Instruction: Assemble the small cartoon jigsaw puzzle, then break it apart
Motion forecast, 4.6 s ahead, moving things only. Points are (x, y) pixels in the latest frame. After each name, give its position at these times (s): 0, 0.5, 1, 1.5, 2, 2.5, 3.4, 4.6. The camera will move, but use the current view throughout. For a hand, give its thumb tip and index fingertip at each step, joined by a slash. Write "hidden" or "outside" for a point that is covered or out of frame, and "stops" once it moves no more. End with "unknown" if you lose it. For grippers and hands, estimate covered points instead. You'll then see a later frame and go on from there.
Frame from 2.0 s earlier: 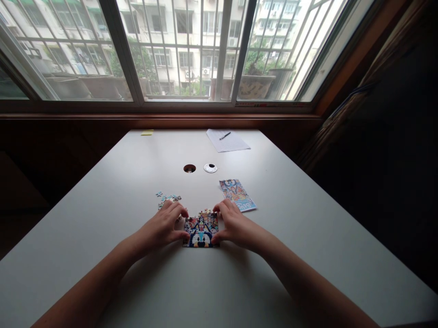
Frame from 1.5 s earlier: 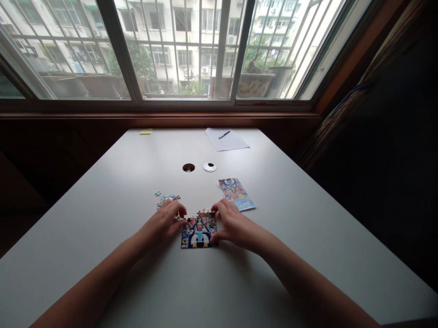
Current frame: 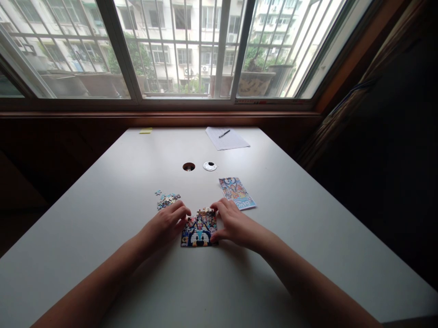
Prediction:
left hand: (183, 218)/(190, 219) (184, 217)/(189, 215) (184, 217)/(188, 213) (187, 215)/(190, 214) (189, 223)/(193, 216) (188, 219)/(194, 218) (187, 222)/(197, 216) (189, 238)/(189, 222)
right hand: (212, 242)/(210, 212) (212, 242)/(210, 212) (212, 243)/(210, 213) (212, 241)/(210, 214) (211, 241)/(206, 216) (211, 241)/(201, 211) (209, 235)/(198, 213) (206, 241)/(205, 216)

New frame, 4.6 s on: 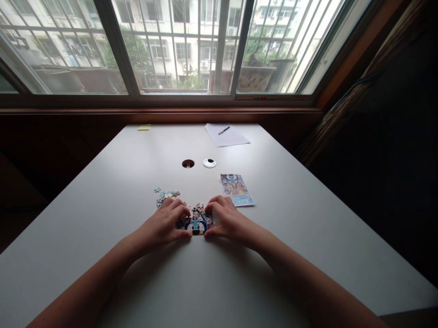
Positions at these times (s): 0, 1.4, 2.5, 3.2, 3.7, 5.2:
left hand: (190, 235)/(189, 218) (189, 217)/(189, 219) (189, 233)/(189, 221) (185, 228)/(187, 220) (183, 229)/(188, 220) (192, 221)/(192, 222)
right hand: (207, 237)/(206, 213) (202, 221)/(199, 211) (206, 239)/(202, 210) (208, 236)/(206, 210) (209, 237)/(209, 212) (200, 222)/(199, 222)

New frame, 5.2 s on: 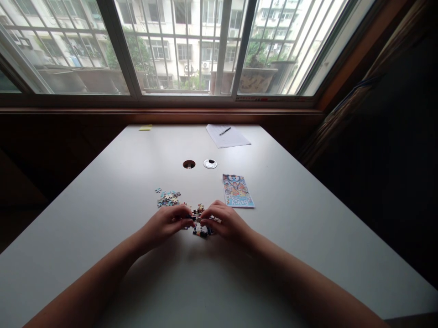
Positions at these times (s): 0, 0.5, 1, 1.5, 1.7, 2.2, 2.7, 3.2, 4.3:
left hand: (193, 222)/(193, 223) (191, 217)/(193, 218) (192, 218)/(196, 210) (192, 218)/(195, 218) (188, 212)/(189, 212) (183, 208)/(187, 199) (194, 235)/(201, 233) (193, 226)/(198, 218) (192, 219)/(195, 220)
right hand: (201, 223)/(200, 223) (201, 219)/(200, 222) (204, 216)/(203, 216) (202, 219)/(200, 220) (206, 213)/(203, 212) (209, 221)/(209, 213) (211, 241)/(210, 217) (211, 226)/(207, 221) (204, 214)/(205, 214)

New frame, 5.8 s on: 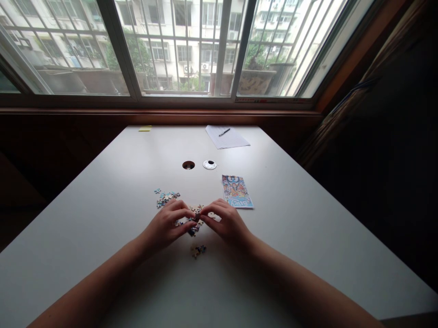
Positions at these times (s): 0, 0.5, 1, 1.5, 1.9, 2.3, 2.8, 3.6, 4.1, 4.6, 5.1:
small cartoon jigsaw puzzle: (196, 220) (194, 221) (196, 217) (197, 217) (197, 217) (189, 214) (182, 208) (181, 207) (176, 206) (186, 209) (157, 213)
cartoon reference picture card: (237, 191) (237, 191) (237, 191) (237, 191) (237, 191) (237, 191) (236, 192) (233, 194) (233, 205) (217, 203) (182, 210)
left hand: (195, 222)/(197, 220) (188, 215)/(187, 217) (194, 255)/(202, 240) (193, 239)/(192, 241) (188, 224)/(192, 221) (204, 266)/(221, 253) (205, 243)/(216, 227) (209, 237)/(218, 225) (210, 234)/(217, 216) (184, 211)/(189, 197) (150, 186)/(154, 181)
right hand: (201, 218)/(201, 218) (203, 216)/(201, 216) (217, 226)/(213, 219) (224, 227)/(221, 228) (215, 225)/(210, 224) (236, 192)/(231, 190) (239, 202)/(235, 190) (234, 207)/(231, 193) (234, 222)/(228, 199) (215, 219)/(212, 196) (179, 226)/(181, 201)

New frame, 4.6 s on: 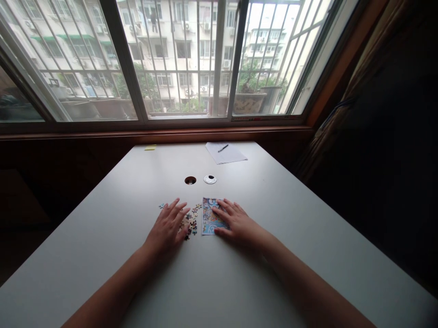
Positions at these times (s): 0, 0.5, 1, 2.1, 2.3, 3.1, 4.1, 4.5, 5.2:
small cartoon jigsaw puzzle: (188, 222) (162, 227) (127, 231) (131, 227) (132, 228) (132, 228) (126, 231) (132, 229) (123, 232)
cartoon reference picture card: (217, 216) (185, 223) (144, 229) (186, 206) (172, 208) (183, 244) (149, 229) (178, 222) (149, 225)
left hand: (187, 225)/(191, 211) (156, 202)/(159, 197) (130, 200)/(139, 199) (132, 202)/(140, 197) (130, 200)/(138, 196) (124, 198)/(133, 195) (129, 199)/(136, 195) (136, 203)/(142, 197) (130, 201)/(139, 197)
right hand: (215, 231)/(213, 209) (182, 239)/(184, 215) (140, 244)/(149, 218) (183, 218)/(189, 200) (168, 220)/(174, 201) (183, 270)/(185, 232) (144, 248)/(156, 219) (178, 239)/(183, 216) (146, 241)/(153, 217)

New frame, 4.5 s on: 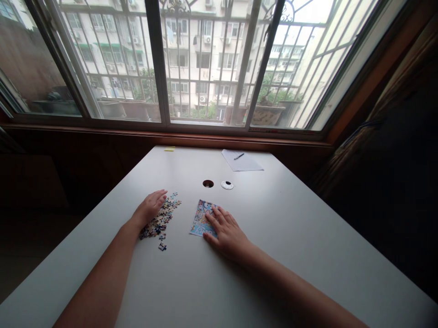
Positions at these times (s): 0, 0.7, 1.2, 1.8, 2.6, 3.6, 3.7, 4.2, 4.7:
cartoon reference picture card: (205, 219) (181, 217) (187, 240) (180, 221) (204, 218) (217, 212) (219, 214) (227, 204) (201, 208)
left hand: (165, 197)/(168, 192) (162, 194)/(167, 191) (150, 187)/(155, 188) unknown
right hand: (204, 235)/(207, 214) (177, 231)/(180, 212) (181, 266)/(188, 235) (175, 240)/(182, 217) (227, 238)/(220, 226) (234, 226)/(234, 204) (235, 224)/(231, 214) (248, 219)/(243, 216) (235, 231)/(229, 227)

